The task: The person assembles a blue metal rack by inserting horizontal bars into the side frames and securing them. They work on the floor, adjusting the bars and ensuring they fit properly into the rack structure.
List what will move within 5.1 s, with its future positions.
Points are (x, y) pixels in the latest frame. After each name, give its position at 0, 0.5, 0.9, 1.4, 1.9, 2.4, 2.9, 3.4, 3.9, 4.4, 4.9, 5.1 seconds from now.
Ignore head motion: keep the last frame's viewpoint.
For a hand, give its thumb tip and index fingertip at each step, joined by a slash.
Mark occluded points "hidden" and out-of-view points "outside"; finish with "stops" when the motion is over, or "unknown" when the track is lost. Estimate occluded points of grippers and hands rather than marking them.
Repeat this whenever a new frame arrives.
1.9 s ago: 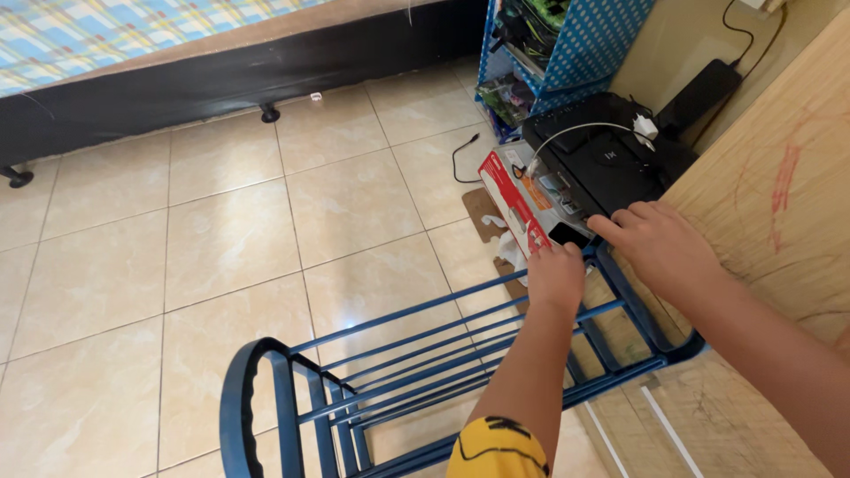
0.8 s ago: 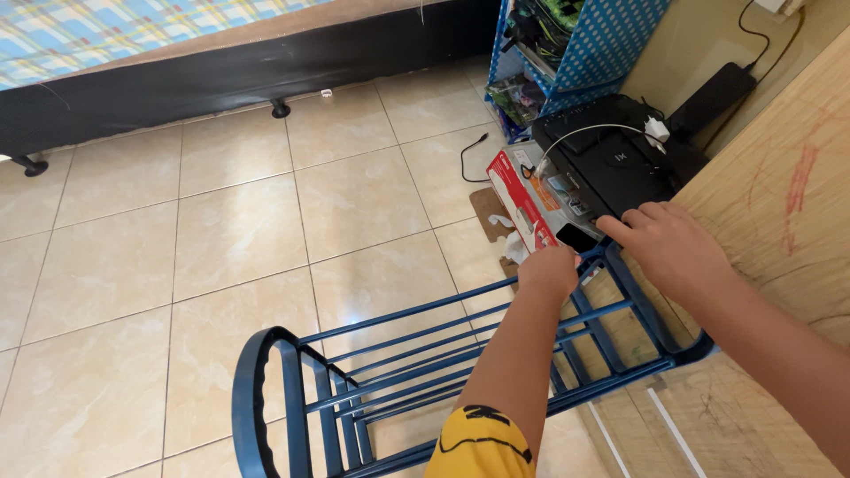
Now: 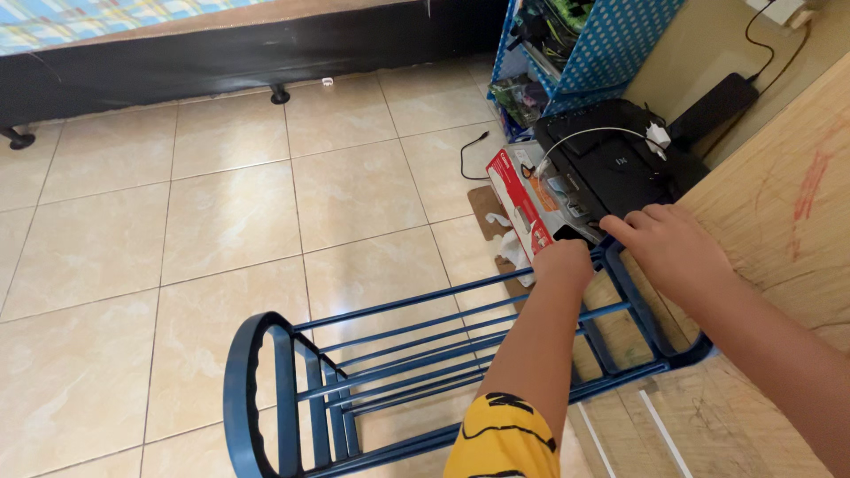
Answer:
blue metal shoe rack: (449, 349) (453, 347) (463, 348) (495, 345) (484, 366) (463, 359) (465, 356) (480, 354) (480, 360) (482, 359) (487, 386) (479, 408)
left hand: (581, 260)/(579, 258) (567, 263)/(563, 264) (579, 259)/(560, 251) (493, 330)/(483, 302) (235, 345)/(241, 328) (306, 346)/(297, 317) (290, 349)/(290, 321) (291, 353)/(290, 323) (296, 353)/(295, 321) (294, 357)/(295, 353) outside/(262, 463) outside
right hand: (639, 245)/(608, 221) (639, 244)/(609, 221) (638, 244)/(610, 223) (634, 247)/(606, 227) (454, 284)/(438, 264) (321, 337)/(323, 327) (328, 329)/(335, 338) (318, 334)/(313, 332) (315, 341)/(307, 326) (359, 407)/(350, 385) (364, 416)/(352, 403) (376, 463)/(348, 453)

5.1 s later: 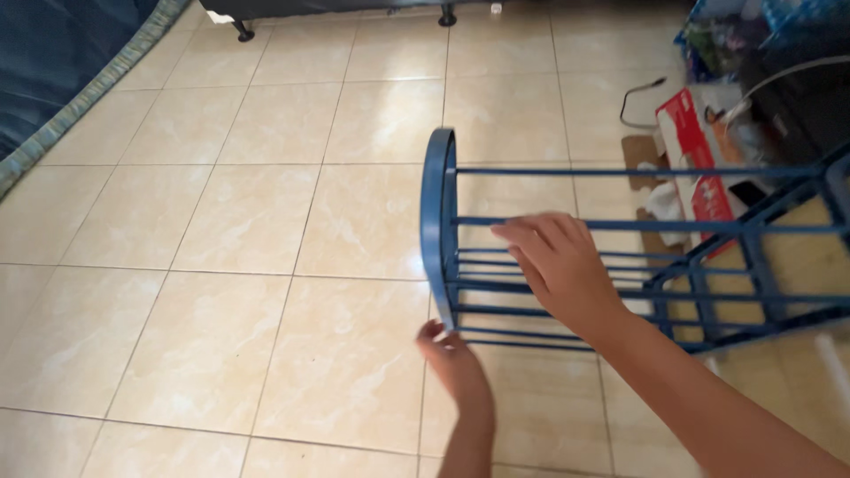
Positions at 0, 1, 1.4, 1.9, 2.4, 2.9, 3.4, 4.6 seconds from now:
blue metal shoe rack: (624, 252) (570, 267) (575, 263) (565, 261) (562, 267) (569, 266) (574, 266) (582, 270)
left hand: (452, 334)/(437, 322) (703, 343)/(707, 339) (709, 346)/(717, 345) (712, 342)/(713, 345) (714, 342)/(716, 341) (719, 346)/(719, 343) (725, 349)/(725, 348) (686, 348)/(692, 348)
right hand: (518, 259)/(501, 237) (766, 376)/(761, 355) (783, 365)/(782, 363) (778, 361)/(778, 359) (775, 357)/(772, 352) (780, 361)/(777, 357) stops

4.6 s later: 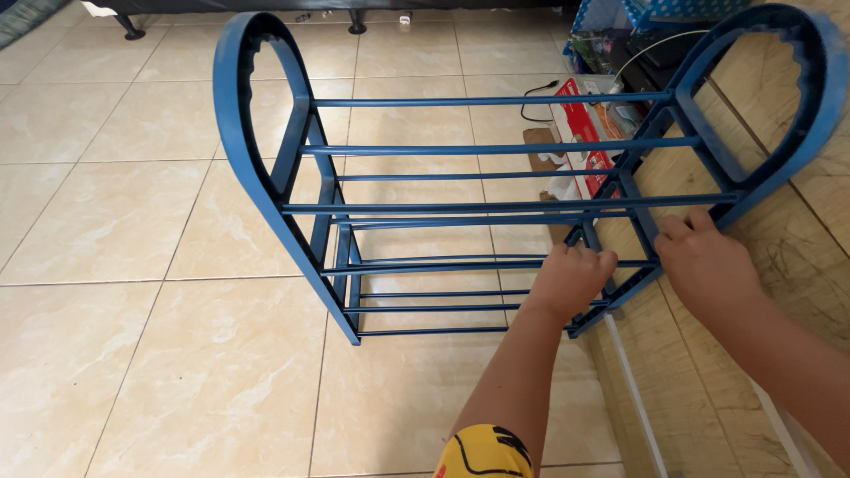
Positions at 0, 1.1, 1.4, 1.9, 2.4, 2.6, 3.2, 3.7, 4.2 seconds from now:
left hand: (589, 270)/(594, 268) (617, 266)/(622, 264) (613, 265)/(617, 261) (616, 269)/(612, 271) (627, 273)/(629, 260) (633, 265)/(625, 270) (631, 267)/(634, 266) (598, 271)/(583, 272) (596, 271)/(583, 273)

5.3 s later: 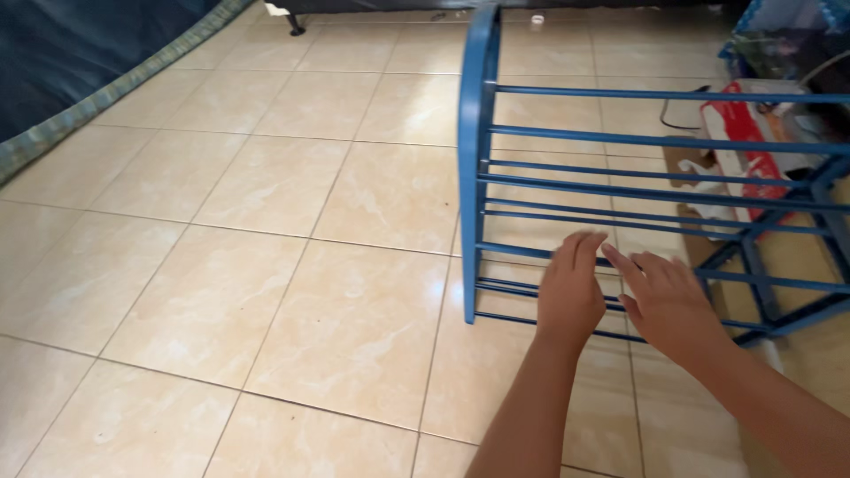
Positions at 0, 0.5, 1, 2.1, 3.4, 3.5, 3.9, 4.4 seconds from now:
blue metal shoe rack: (651, 206) (609, 203) (596, 202) (596, 198) (594, 199) (598, 202) stops
left hand: (584, 276)/(603, 237) (481, 288)/(442, 245) (485, 282)/(462, 233) (490, 288)/(465, 234) stops
right hand: (627, 302)/(608, 251) (534, 266)/(528, 243) (492, 251)/(495, 243) (496, 251)/(510, 251) (484, 247)/(480, 243) (487, 251)/(493, 240) (498, 252)/(508, 248) (493, 251)/(511, 251)

